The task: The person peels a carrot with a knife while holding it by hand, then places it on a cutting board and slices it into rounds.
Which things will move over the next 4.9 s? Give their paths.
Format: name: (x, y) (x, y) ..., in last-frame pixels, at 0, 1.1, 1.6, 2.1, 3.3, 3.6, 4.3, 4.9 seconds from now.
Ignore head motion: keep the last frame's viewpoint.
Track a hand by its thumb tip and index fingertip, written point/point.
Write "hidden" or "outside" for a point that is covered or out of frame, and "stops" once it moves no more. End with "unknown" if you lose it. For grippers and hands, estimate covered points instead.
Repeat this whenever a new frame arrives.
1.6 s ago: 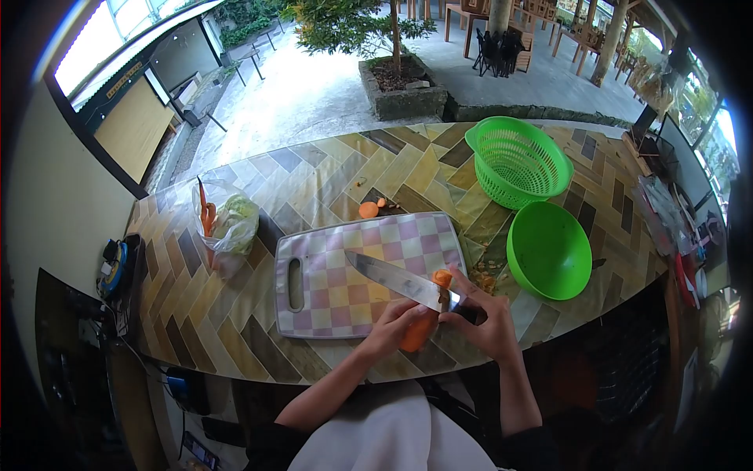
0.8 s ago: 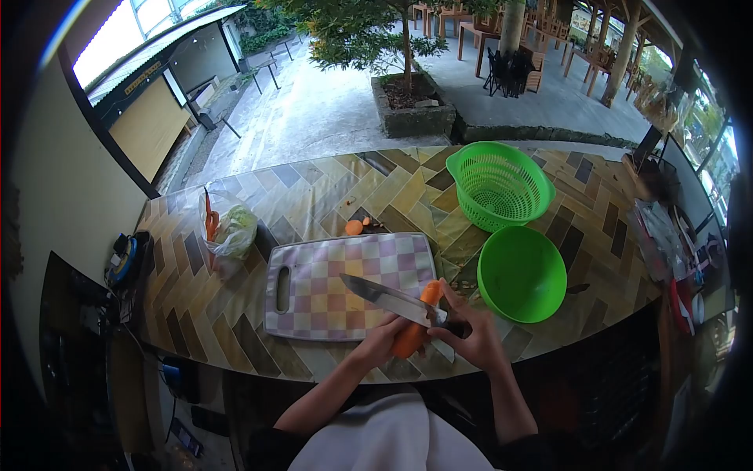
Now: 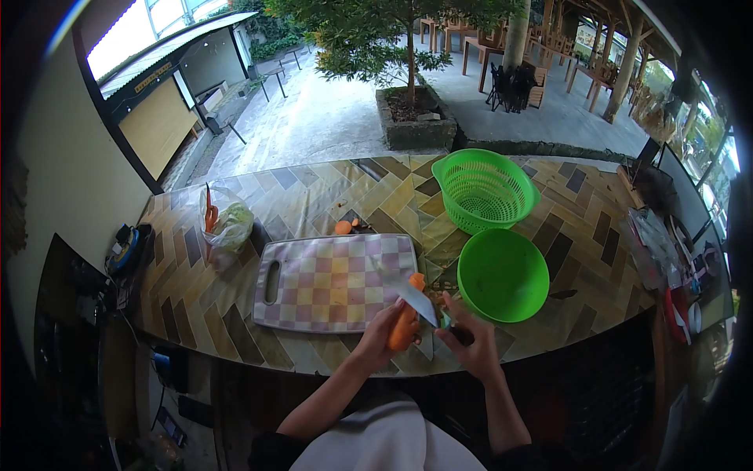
large orange carrot: (407, 314) (410, 299) (407, 295) (401, 297) (407, 300) (408, 304) (410, 309) (414, 313)
kitchen knife with black handle: (424, 307) (388, 340) (379, 337) (377, 332) (380, 337) (383, 329) (382, 332) (383, 316)
left hand: (397, 299)/(417, 299) (394, 286)/(419, 286) (390, 286)/(411, 276) (384, 289)/(408, 284) (391, 290)/(408, 281) (394, 295)/(411, 287) (395, 298)/(412, 290) (400, 301)/(416, 296)
right hand: (436, 335)/(449, 294) (418, 366)/(416, 327) (410, 361)/(409, 320) (407, 358)/(406, 317) (411, 362)/(410, 320) (409, 358)/(411, 320) (409, 360)/(419, 309) (407, 347)/(424, 294)

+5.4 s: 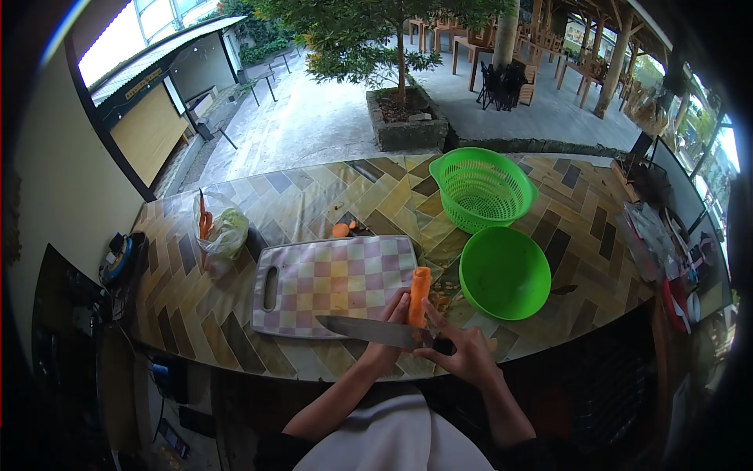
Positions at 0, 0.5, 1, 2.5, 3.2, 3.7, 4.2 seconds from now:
kitchen knife with black handle: (387, 333) (385, 316) (387, 316) (389, 307) (391, 305) (390, 312) (398, 291)
right hand: (415, 357)/(427, 302) (407, 341)/(422, 288) (413, 342)/(417, 298) (412, 332)/(419, 292) (414, 332)/(426, 289) (413, 335)/(423, 292) (416, 323)/(425, 285)

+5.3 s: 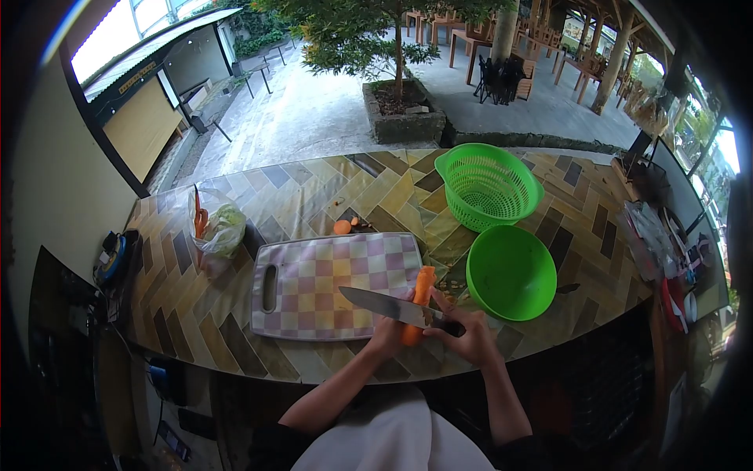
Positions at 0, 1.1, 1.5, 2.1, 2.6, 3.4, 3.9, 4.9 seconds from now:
kitchen knife with black handle: (402, 310) (405, 299) (404, 299) (404, 293) (399, 301) (404, 292) (403, 296) (406, 290)
right hand: (426, 334)/(433, 292) (427, 328)/(434, 289) (425, 329)/(434, 288) (424, 323)/(433, 284) (421, 328)/(437, 279) (423, 319)/(437, 276) stops

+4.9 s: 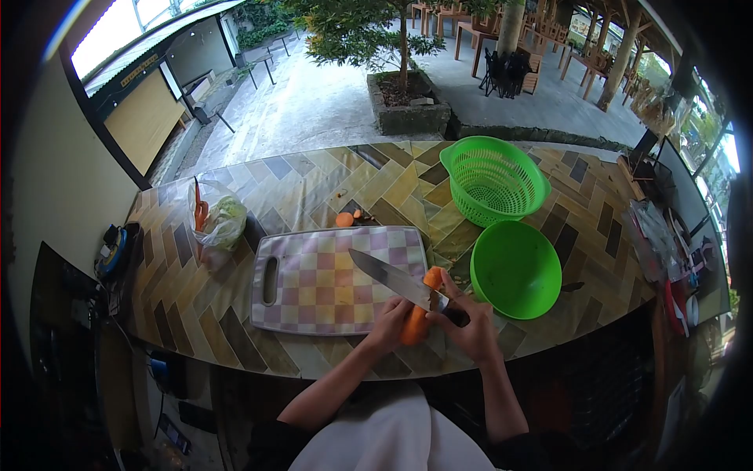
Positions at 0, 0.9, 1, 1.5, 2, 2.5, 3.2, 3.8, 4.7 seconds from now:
large orange carrot: (422, 309) (427, 313) (427, 313) (430, 314) (430, 317) (428, 317) (431, 316) stops
left hand: (408, 293)/(425, 298) (414, 301)/(431, 301) (414, 302)/(433, 303) (418, 304)/(431, 312) (424, 306)/(438, 315) (419, 307)/(432, 318) (424, 305)/(439, 313) stops
right hand: (427, 318)/(444, 270) (433, 323)/(451, 271) (434, 326)/(452, 273) (439, 323)/(456, 274) (443, 320)/(455, 278) (434, 325)/(450, 278) (441, 321)/(453, 279) stops

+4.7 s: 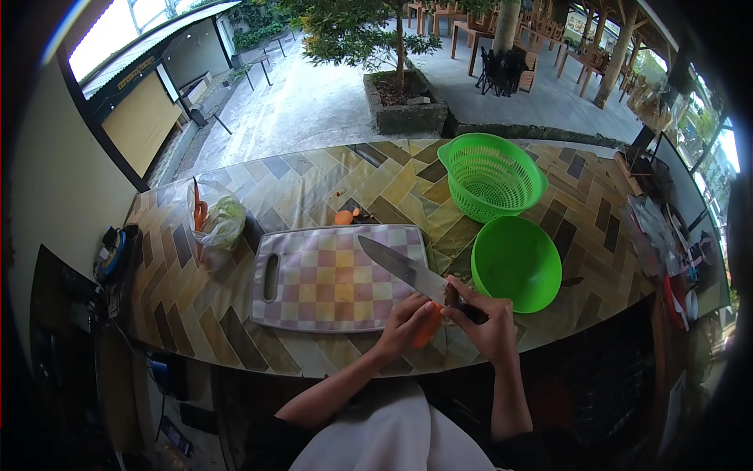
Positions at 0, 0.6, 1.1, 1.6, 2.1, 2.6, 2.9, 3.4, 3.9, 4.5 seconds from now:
large orange carrot: (435, 314) (434, 316) (426, 313) (430, 316) (424, 311) (415, 302) (420, 307) stops
kitchen knife with black handle: (421, 278) (439, 270) (411, 294) (422, 271) (410, 287) (397, 319) (399, 318) (399, 312) (401, 310) (409, 292)
left hand: (430, 303)/(439, 311) (428, 303)/(440, 307) (415, 299)/(427, 282) (421, 301)/(438, 292) (411, 298)/(424, 288) (401, 284)/(422, 277) (410, 285)/(428, 281) (409, 290)/(427, 284) (410, 291)/(429, 294) (409, 295)/(425, 295)
right hand: (442, 318)/(453, 279) (451, 310)/(461, 276) (435, 326)/(450, 272) (440, 307)/(454, 269) (431, 321)/(448, 272) (422, 348)/(433, 289) (427, 341)/(433, 285) (427, 334)/(438, 281) (430, 335)/(444, 277) (431, 330)/(450, 272)

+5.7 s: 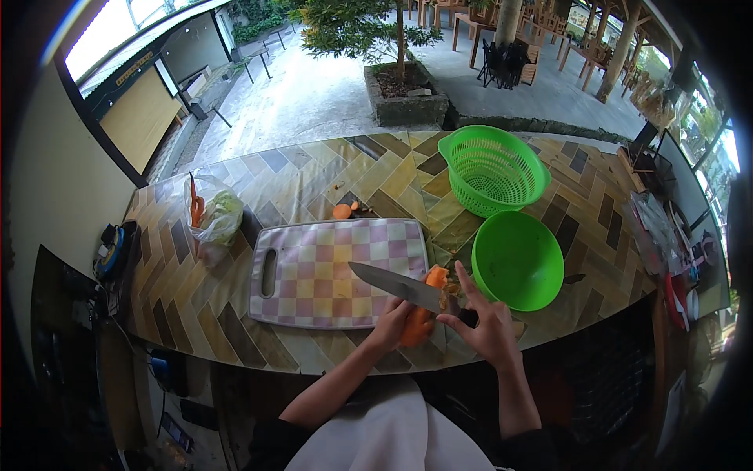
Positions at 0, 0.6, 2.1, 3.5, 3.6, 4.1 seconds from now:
kitchen knife with black handle: (413, 291) (404, 309) (410, 296) (407, 307) (416, 294) (416, 298)
left hand: (412, 292)/(423, 279) (418, 290)/(427, 271) (413, 296)/(430, 300) (418, 294)/(436, 306) (420, 295)/(438, 307) (422, 302)/(431, 322)

